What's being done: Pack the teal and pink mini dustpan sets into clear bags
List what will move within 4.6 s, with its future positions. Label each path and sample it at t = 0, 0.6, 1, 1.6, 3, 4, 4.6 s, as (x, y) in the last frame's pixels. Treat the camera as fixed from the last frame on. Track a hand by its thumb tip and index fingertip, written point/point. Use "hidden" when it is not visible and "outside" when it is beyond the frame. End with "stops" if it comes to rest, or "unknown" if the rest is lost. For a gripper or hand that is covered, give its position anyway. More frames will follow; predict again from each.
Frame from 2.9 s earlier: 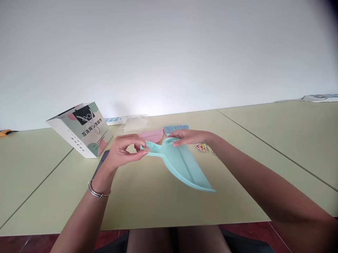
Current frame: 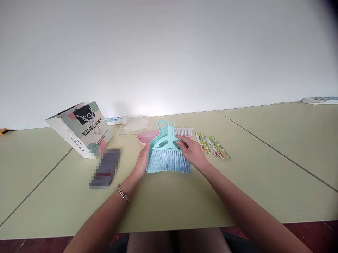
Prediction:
teal mini dustpan: (163, 150) (171, 155) (172, 157) (173, 159) (164, 176) (166, 156) (160, 151)
teal mini brush: (170, 151) (172, 158) (173, 160) (174, 162) (164, 177) (167, 157) (161, 153)
colorful label card: (219, 147) (219, 147) (219, 147) (219, 147) (219, 147) (218, 147) (186, 150)
left hand: (148, 143)/(157, 144) (163, 152)/(162, 147) (167, 156)/(164, 148) (164, 154)/(164, 150) (165, 156)/(162, 161) (156, 150)/(158, 149) (153, 146)/(153, 144)
right hand: (177, 142)/(172, 138) (178, 143)/(173, 139) (180, 145)/(175, 140) (178, 146)/(177, 140) (166, 158)/(162, 159) (208, 150)/(225, 140) (185, 146)/(182, 144)

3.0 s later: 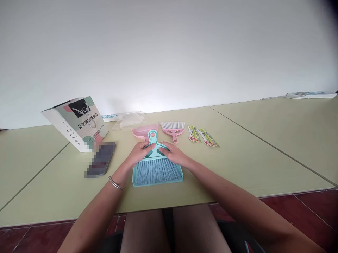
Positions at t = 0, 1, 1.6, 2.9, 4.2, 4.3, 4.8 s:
teal mini dustpan: (157, 163) (160, 146) (154, 141) (162, 137) (168, 137) (166, 140) (163, 146)
teal mini brush: (156, 162) (160, 144) (154, 141) (161, 135) (166, 136) (166, 139) (162, 145)
colorful label card: (208, 138) (208, 137) (175, 134) (166, 139) (176, 134) (174, 137) (170, 143)
clear plastic bag: (130, 121) (130, 121) (130, 121) (130, 121) (121, 122) (121, 122) (137, 130)
left hand: (157, 144)/(155, 150) (150, 140)/(152, 140) (146, 136)/(147, 136) (157, 143)/(153, 136) (96, 122)/(95, 118) (97, 123)/(95, 118) (114, 125)/(122, 124)
right hand: (159, 147)/(156, 149) (200, 141)/(215, 132) (175, 133)/(174, 133) (166, 139)/(166, 136) (174, 134)/(173, 131) (173, 135)/(171, 132) (169, 141)/(165, 139)

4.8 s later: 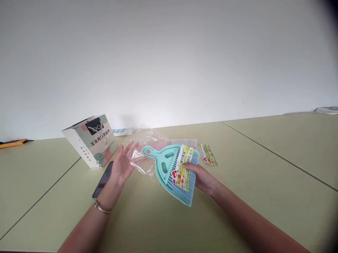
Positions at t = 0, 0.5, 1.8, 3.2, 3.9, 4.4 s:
teal mini dustpan: (175, 169) (180, 160) (174, 161) (177, 161) (175, 157) (174, 157)
teal mini brush: (173, 168) (178, 158) (173, 159) (177, 159) (175, 156) (174, 155)
colorful label card: (183, 168) (183, 166) (174, 171) (175, 163) (172, 158) (172, 160)
clear plastic bag: (148, 151) (163, 148) (164, 148) (171, 152) stops
left hand: (126, 144)/(133, 143) (176, 164)/(163, 147) (165, 167)/(161, 150) (166, 168)/(167, 158) (163, 169)/(163, 160) (165, 170)/(166, 162)
right hand: (182, 164)/(177, 161) (182, 163)/(182, 158) (184, 164)/(184, 161) (184, 162)/(181, 159) (192, 155)/(186, 154) (191, 154)/(197, 160)

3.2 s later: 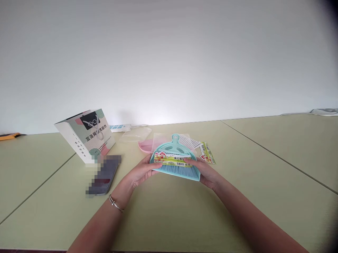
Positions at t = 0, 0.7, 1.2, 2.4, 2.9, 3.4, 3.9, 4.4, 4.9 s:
teal mini dustpan: (175, 158) (173, 154) (172, 154) (185, 171) (186, 171) (181, 163) (178, 160) (180, 164) (184, 189)
teal mini brush: (175, 156) (173, 153) (172, 152) (185, 168) (186, 168) (181, 161) (178, 159) (179, 162) (183, 184)
colorful label card: (173, 160) (170, 155) (170, 157) (187, 191) (188, 194) (186, 207) (186, 207) (192, 216) outside
clear plastic bag: (170, 148) (169, 146) (169, 146) (183, 159) (184, 159) (181, 156) (179, 158) (180, 162) (182, 185)
left hand: (164, 164)/(165, 155) (161, 165)/(161, 156) (163, 166)/(164, 158) (168, 175)/(170, 169) (168, 173)/(171, 168) (165, 167)/(167, 163) (164, 164)/(164, 160) (164, 165)/(165, 163) (163, 189)/(164, 191)
right hand: (182, 159)/(180, 156) (190, 152)/(185, 151) (189, 151)/(195, 157) (196, 150)/(198, 153) (194, 152)/(198, 151) (192, 152)/(194, 151) (205, 148)/(213, 143) outside/(204, 244) outside

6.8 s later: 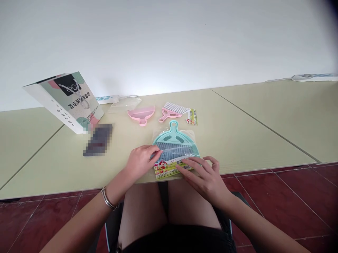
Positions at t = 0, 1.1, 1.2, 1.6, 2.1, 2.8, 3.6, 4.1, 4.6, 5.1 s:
teal mini dustpan: (175, 145) (175, 145) (175, 145) (175, 145) (174, 145) (168, 152) (166, 151) (186, 143) (229, 120) (219, 119)
teal mini brush: (175, 144) (175, 144) (175, 144) (175, 144) (173, 142) (168, 149) (166, 148) (185, 140) (229, 118) (219, 119)
colorful label card: (173, 167) (175, 158) (176, 155) (177, 153) (173, 148) (169, 158) (168, 158) (187, 150) (227, 124) (219, 124)
clear plastic bag: (175, 148) (175, 148) (174, 148) (176, 151) (173, 147) (169, 156) (166, 152) (186, 144) (229, 121) (220, 120)
left hand: (160, 151)/(158, 156) (161, 151)/(161, 154) (163, 154)/(165, 155) (154, 166)/(147, 149) (156, 160)/(149, 145) (155, 198)/(149, 161) (147, 164)/(144, 159) (161, 157)/(155, 146) (148, 125)/(145, 122) (131, 115)/(131, 114)
right hand: (186, 170)/(178, 167) (184, 164)/(178, 163) (182, 161)/(177, 160) (191, 169)/(200, 149) (191, 158)/(196, 144) (194, 190)/(192, 159) (185, 154)/(188, 149) (207, 139)/(210, 136) (242, 120)/(254, 120) (235, 120)/(246, 116)

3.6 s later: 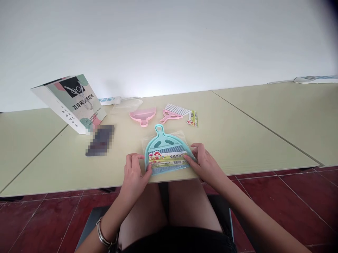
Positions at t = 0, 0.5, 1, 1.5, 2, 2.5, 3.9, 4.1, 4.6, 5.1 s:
teal mini dustpan: (167, 152) (186, 144) (229, 121) (220, 121) stops
teal mini brush: (166, 149) (185, 141) (230, 120) (220, 120) stops
pink mini dustpan: (144, 116) (144, 116) (141, 114) (139, 112) (154, 133) (164, 131) (161, 133) (162, 133) (156, 145) (156, 146)
pink mini brush: (174, 112) (174, 112) (174, 112) (174, 112) (174, 112) (174, 112) (161, 133) (163, 134) (157, 144) (156, 145)
colorful label card: (168, 159) (187, 151) (229, 125) (220, 125) (217, 118) stops
clear plastic bag: (167, 153) (186, 145) (230, 123) (221, 122) stops
left hand: (148, 164)/(145, 159) (162, 157)/(156, 147) (150, 126)/(146, 123) (133, 116)/(132, 115) (128, 111)/(132, 105) (154, 129)/(156, 125) (155, 127)/(156, 124) (156, 127)/(156, 125) (155, 124)/(156, 129) (154, 124)/(150, 132)
right hand: (185, 155)/(188, 150) (207, 141)/(211, 137) (243, 122)/(255, 122) (236, 122)/(247, 118) (169, 114)/(167, 119) (182, 122)/(181, 126) (167, 120)/(164, 122) (167, 121)/(167, 122) (159, 130)/(156, 134) (158, 131)/(155, 135)

